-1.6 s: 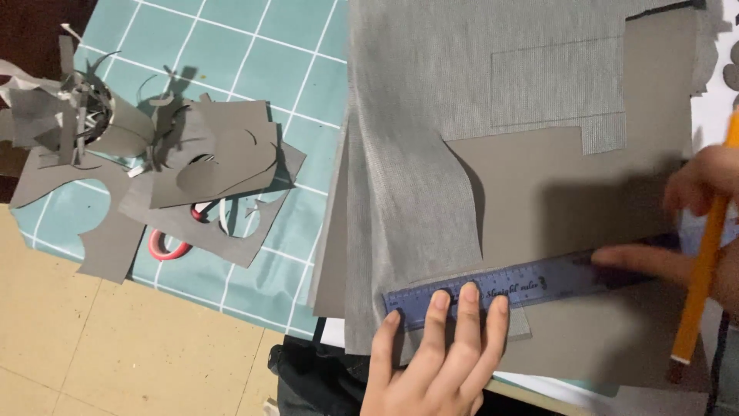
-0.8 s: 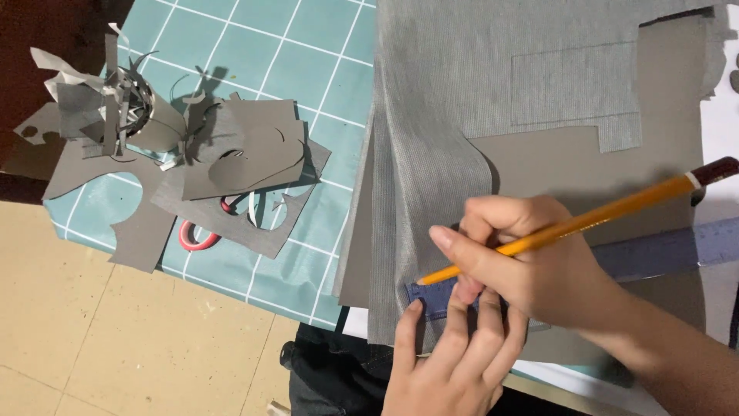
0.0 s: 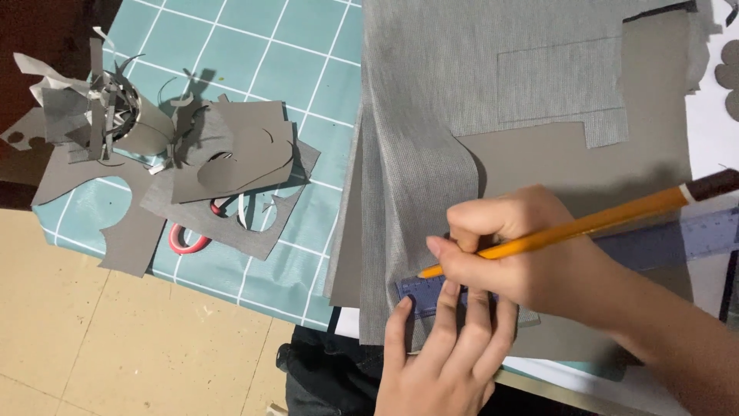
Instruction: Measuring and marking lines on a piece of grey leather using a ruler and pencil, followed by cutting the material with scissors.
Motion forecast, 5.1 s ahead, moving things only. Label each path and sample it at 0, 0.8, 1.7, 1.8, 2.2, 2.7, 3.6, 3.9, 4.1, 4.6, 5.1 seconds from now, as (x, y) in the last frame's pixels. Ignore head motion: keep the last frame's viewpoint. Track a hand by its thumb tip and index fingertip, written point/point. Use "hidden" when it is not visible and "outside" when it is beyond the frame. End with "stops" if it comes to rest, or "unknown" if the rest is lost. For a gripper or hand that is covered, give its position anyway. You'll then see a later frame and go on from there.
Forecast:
blue transparent ruler: (589, 260) (588, 255) (585, 257) (585, 255) (590, 295) (651, 240) (383, 250) (367, 259) (367, 257) (373, 240) (369, 222)
yellow pencil: (583, 225) (636, 185) (676, 192) (684, 220) (688, 316) outside (457, 277) (494, 296) (529, 336) (489, 329) (504, 335)
left hand: (493, 338)/(504, 292) (491, 339)/(507, 287) (489, 339)/(508, 286) (483, 343)/(508, 285) (476, 371)/(525, 363) (399, 317)/(414, 289) (438, 352)/(398, 250) (403, 327)/(367, 239) (412, 325)/(373, 238) (420, 316)/(381, 234) (412, 301)/(398, 229)
right hand: (434, 247)/(504, 259) (492, 226)/(562, 218) (593, 163)/(643, 200) (607, 203)/(575, 235) (604, 314)/(674, 303) (708, 302)/outside (398, 221)/(439, 237) (428, 260)/(484, 266) (460, 301)/(515, 306) (426, 313)/(481, 309) (449, 314)/(492, 310)

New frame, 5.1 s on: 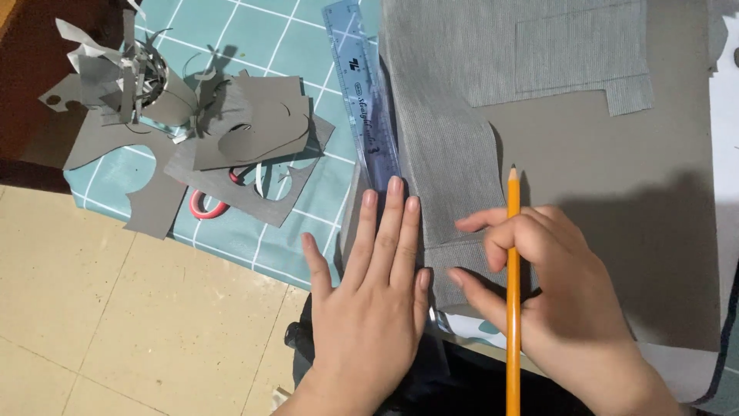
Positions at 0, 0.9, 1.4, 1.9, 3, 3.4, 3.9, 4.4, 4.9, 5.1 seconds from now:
blue transparent ruler: (387, 191) (391, 177) (387, 195) (389, 198) (391, 198) (395, 202) (396, 209) (393, 210) stops
yellow pencil: (514, 300) (488, 320) (491, 313) (600, 294) (485, 338) (487, 338) (484, 327) (571, 317) (613, 324) (615, 311)
left hand: (425, 267)/(414, 197) (437, 281)/(411, 208) (418, 267)/(410, 199) (419, 274)/(410, 203) (423, 270)/(414, 197) (440, 299)/(416, 199) (429, 297)/(410, 206) (424, 302)/(399, 212) stops
right hand: (461, 281)/(503, 276) (461, 286)/(475, 297) (464, 280)/(483, 293) (515, 251)/(558, 270) (426, 306)/(444, 302) (444, 290)/(466, 309) (448, 288)/(430, 265) (494, 282)/(519, 300) (513, 250)/(509, 286) (489, 234)/(478, 286)

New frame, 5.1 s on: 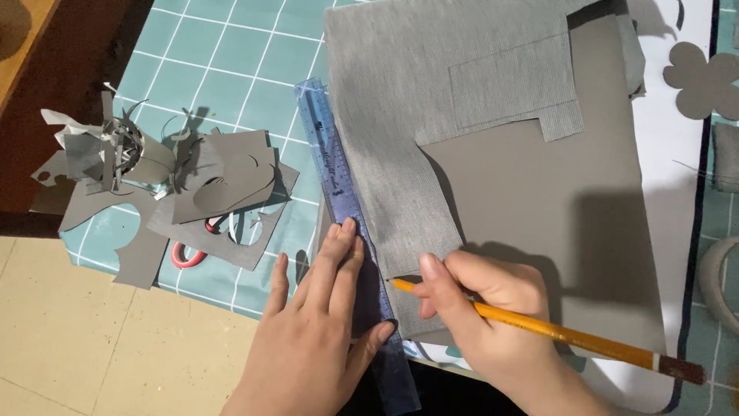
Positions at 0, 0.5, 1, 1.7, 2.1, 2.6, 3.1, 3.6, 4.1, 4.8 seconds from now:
yellow pencil: (543, 328) (536, 326) (538, 322) (530, 322) (529, 323) (522, 329) (529, 351) (529, 342) (541, 345) (534, 343)
right hand: (427, 265)/(428, 311) (425, 261)/(425, 301) (429, 256)/(423, 298) (419, 261)/(419, 300) (419, 261)/(419, 300) (410, 266)/(424, 310) (410, 281)/(423, 318) (422, 270)/(411, 300) (423, 288)/(439, 342) (417, 297)/(462, 337)

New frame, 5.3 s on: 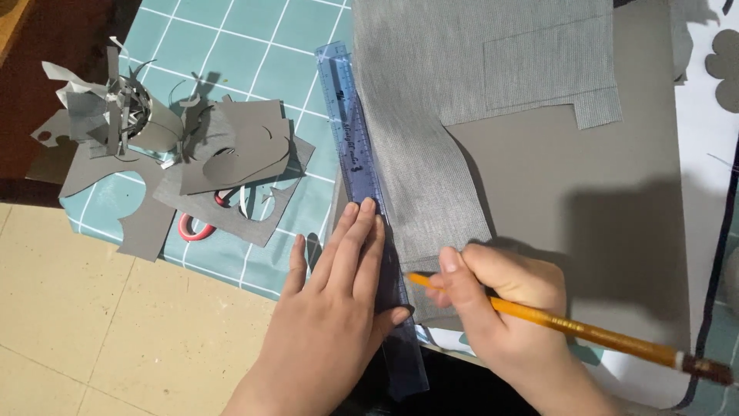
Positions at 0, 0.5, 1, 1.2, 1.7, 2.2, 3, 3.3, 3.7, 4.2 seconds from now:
blue transparent ruler: (369, 215) (355, 204) (336, 212) (335, 209) (335, 207) (339, 140) outside outside outside outside
yellow pencil: (563, 326) hidden outside outside outside hidden hidden outside outside outside
light grey textured leather sheet: (445, 94) (445, 94) (445, 94) (447, 93) (465, 78) (471, 86) (490, 83) (496, 82) (482, 83) (504, 94)
left hand: (405, 311)/(378, 222) (370, 297)/(362, 225) (347, 297)/(312, 226) (338, 292)/(302, 224) (333, 288)/(307, 237) (384, 335)/(356, 302) unknown
right hand: (447, 254)/(442, 296) (602, 206)/(574, 281) (440, 316)/(494, 297) (488, 286)/(538, 295) (521, 266)/(575, 274) (536, 306)/(586, 320) outside outside outside outside

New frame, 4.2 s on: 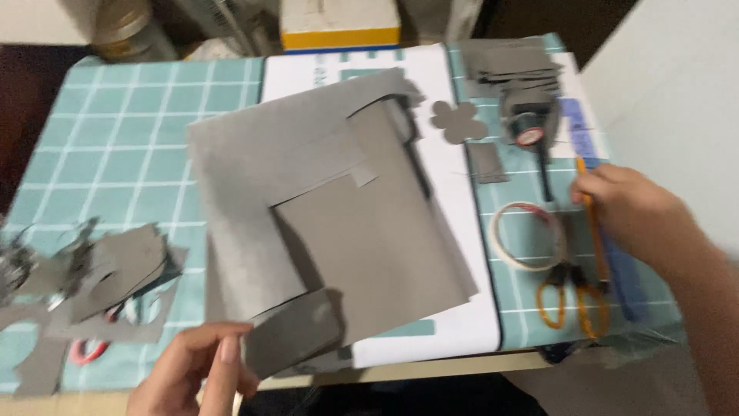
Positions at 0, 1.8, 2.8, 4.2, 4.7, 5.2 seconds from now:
yellow pencil: (593, 225) (569, 220) hidden hidden hidden hidden
orange-handled scissors: (567, 273) hidden (407, 402) (423, 399) (427, 393) (418, 386)
left hand: (227, 337)/(251, 336) (234, 357)/(236, 347) (282, 362)/(278, 336) (349, 264)/(306, 241) (369, 262)/(361, 259) (367, 263)/(363, 262)

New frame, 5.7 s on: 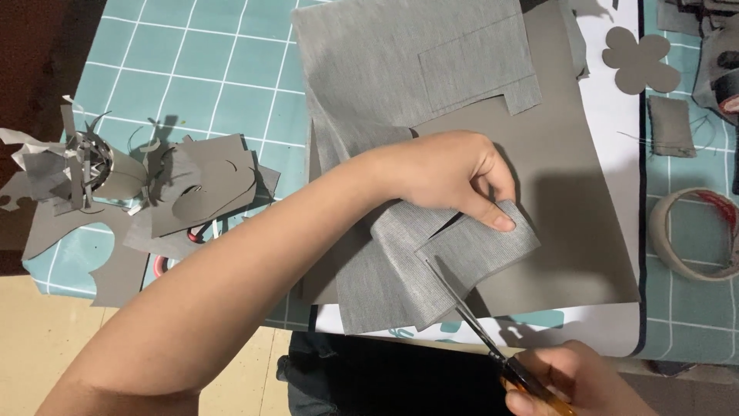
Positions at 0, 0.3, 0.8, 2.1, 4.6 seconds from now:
orange-handled scissors: (503, 363) (504, 363) (499, 364) (485, 357) (630, 216)
left hand: (511, 232)/(494, 226) (510, 232)/(492, 224) (510, 232)/(491, 224) (512, 233)/(499, 227) (515, 275)/(524, 286)
right hand: (498, 401)/(535, 405) (498, 401)/(512, 406) (489, 405)/(492, 405) (481, 393)/(498, 405) (674, 250)/(716, 220)

